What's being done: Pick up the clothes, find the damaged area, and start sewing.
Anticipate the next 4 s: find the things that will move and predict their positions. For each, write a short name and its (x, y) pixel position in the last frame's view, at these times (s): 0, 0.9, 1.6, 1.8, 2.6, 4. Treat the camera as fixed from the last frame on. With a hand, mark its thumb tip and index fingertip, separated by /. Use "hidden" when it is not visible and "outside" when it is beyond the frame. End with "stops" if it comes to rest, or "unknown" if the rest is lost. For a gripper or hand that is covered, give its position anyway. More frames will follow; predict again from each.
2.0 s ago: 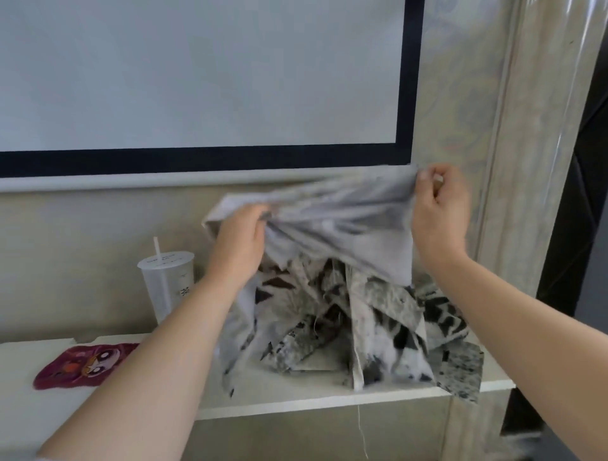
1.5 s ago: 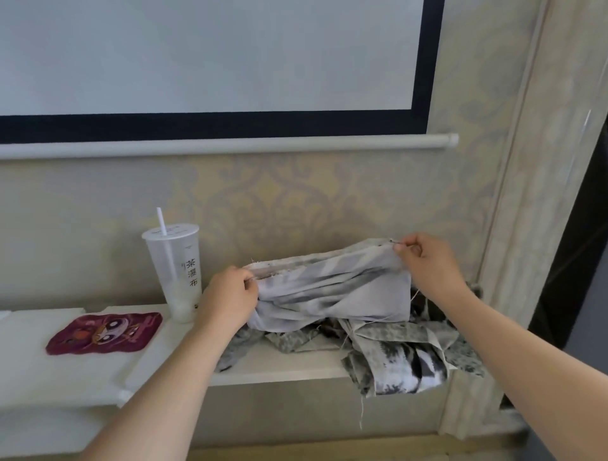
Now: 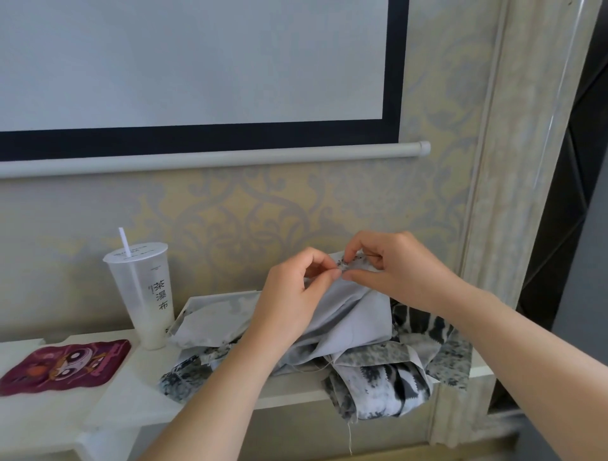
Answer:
grey and black patterned garment: (333, 333) (332, 334) (319, 356) (315, 360) (312, 350) (307, 333)
sewing needle with white thread: hidden (371, 257) hidden hidden (336, 274) (354, 267)
left hand: (339, 268)/(339, 271) (335, 272)/(342, 278) (322, 310)/(321, 315) (309, 313)/(314, 312) (308, 294)/(306, 301) (225, 335)/(232, 312)
right hand: (341, 271)/(349, 265) (342, 273)/(338, 251) (326, 294)/(332, 318) (321, 295)/(325, 319) (318, 275)/(323, 281) (331, 286)/(335, 295)

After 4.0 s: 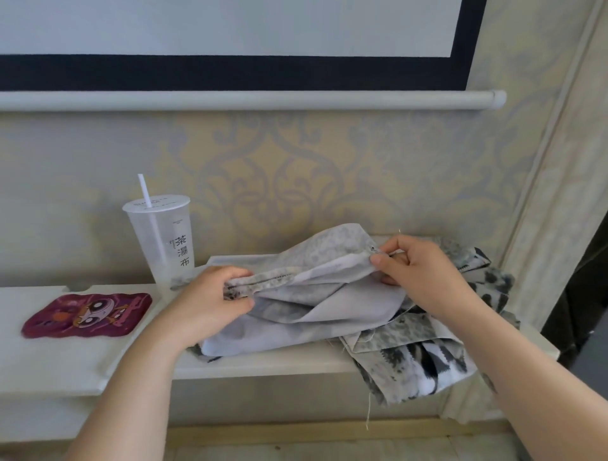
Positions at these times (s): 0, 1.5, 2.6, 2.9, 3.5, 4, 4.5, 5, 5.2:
grey and black patterned garment: (340, 302) (351, 322) (342, 325) (342, 324) (347, 326) (345, 333) (351, 328) (347, 338) (350, 340)
sewing needle with white thread: (399, 235) (385, 278) (359, 296) (353, 301) (353, 292) (359, 285) (366, 276) (372, 267) (401, 248)
left hand: (251, 297)/(259, 274) (366, 302)/(365, 298) (343, 289)/(353, 297) (344, 289)/(352, 295) (346, 290)/(355, 294) (326, 270)/(334, 276) (349, 288)/(355, 296) (350, 313)/(360, 320) (354, 321)/(362, 334)
right hand: (370, 254)/(374, 264) (363, 292)/(362, 303) (359, 302)/(347, 318) (358, 304)/(350, 321) (354, 290)/(355, 296) (344, 307)/(336, 307) (363, 267)/(366, 274) (363, 280)/(358, 295) (390, 252)/(381, 265)

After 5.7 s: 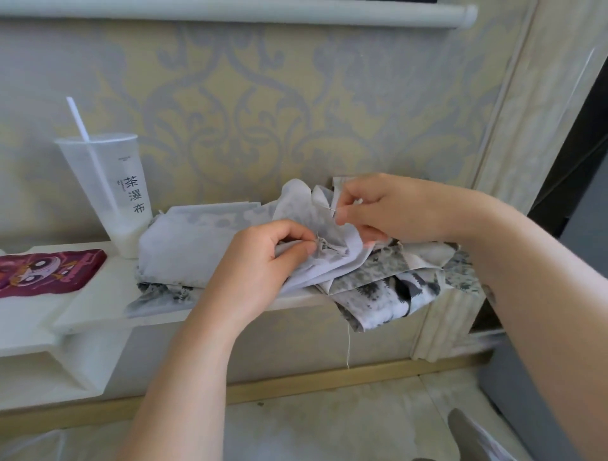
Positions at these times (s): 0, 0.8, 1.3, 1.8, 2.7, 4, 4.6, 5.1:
sewing needle with white thread: (333, 209) (343, 224) (395, 155) (386, 163) (369, 178) (347, 201) (329, 237) (322, 229)
right hand: (337, 211)/(343, 224) (313, 242)/(324, 255) (370, 161)/(375, 170) (382, 164)/(377, 176) (343, 176)/(345, 185) (332, 202)/(337, 207) (316, 239)/(324, 244) (335, 226)/(331, 235)

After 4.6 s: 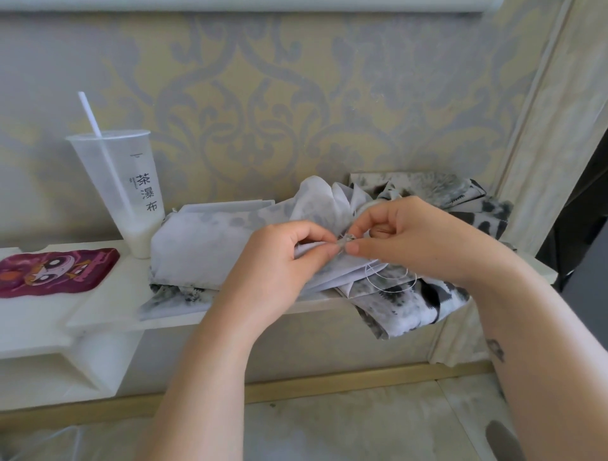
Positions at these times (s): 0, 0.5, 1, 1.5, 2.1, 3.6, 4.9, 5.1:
sewing needle with white thread: (351, 238) (343, 229) (350, 234) (349, 235) (344, 224) (377, 236) (494, 190) (427, 306)
left hand: (339, 244)/(345, 251) (341, 241)/(347, 250) (333, 237)/(337, 247) (332, 239)/(338, 248) (336, 242)/(343, 244) (335, 236)/(344, 242) (321, 250)/(329, 260) (321, 248)/(325, 252)
right hand: (337, 241)/(345, 246) (356, 227)/(353, 236) (359, 233)/(353, 237) (359, 231)/(349, 235) (350, 218)/(342, 218) (341, 261)/(336, 253) (422, 205)/(453, 278) (372, 372)/(414, 398)

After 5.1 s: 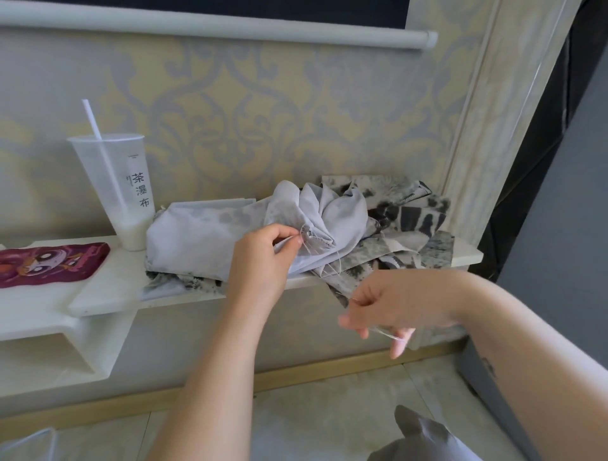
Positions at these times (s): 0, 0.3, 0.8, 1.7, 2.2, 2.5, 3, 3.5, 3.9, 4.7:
sewing needle with white thread: (376, 269) (358, 262) (350, 251) (336, 230) (335, 216) (334, 208) (333, 193) (318, 214) (307, 229) (311, 231)
left hand: (298, 233)/(301, 236) (297, 230)/(301, 233) (292, 229)/(297, 233) (293, 220)/(298, 223) (295, 218)/(301, 221) (290, 217)/(296, 218) (303, 220)/(309, 222) (301, 222)/(307, 228) stops
right hand: (337, 320)/(368, 336) (330, 276)/(342, 272) (335, 241)/(339, 255) (304, 254)/(313, 254) (314, 217)/(318, 237) (296, 273)/(316, 288) (308, 217)/(315, 223) (333, 191)/(323, 198) (317, 233)/(304, 254) (320, 232)/(304, 252)

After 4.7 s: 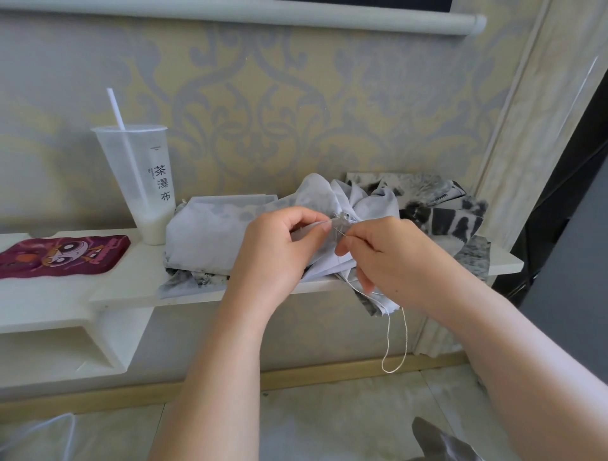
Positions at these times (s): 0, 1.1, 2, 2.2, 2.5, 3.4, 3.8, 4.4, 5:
sewing needle with white thread: (341, 233) hidden (351, 144) (354, 164) (357, 160) (366, 150) (311, 228) (332, 232) (349, 236)
left hand: (328, 220)/(337, 225) (324, 204)/(335, 204) (324, 216)/(333, 219) (325, 217)/(334, 221) (324, 219)/(333, 222) (324, 220)/(333, 225) (321, 216)/(331, 218) (339, 244)/(344, 248) (336, 239)/(340, 243)
right hand: (352, 234)/(333, 255) (323, 221)/(343, 209) (354, 163)/(352, 183) (363, 168)/(367, 189) (373, 139)/(369, 161) (375, 152)/(373, 173) (320, 229)/(322, 231) (350, 237)/(357, 239) (358, 231)/(354, 235)

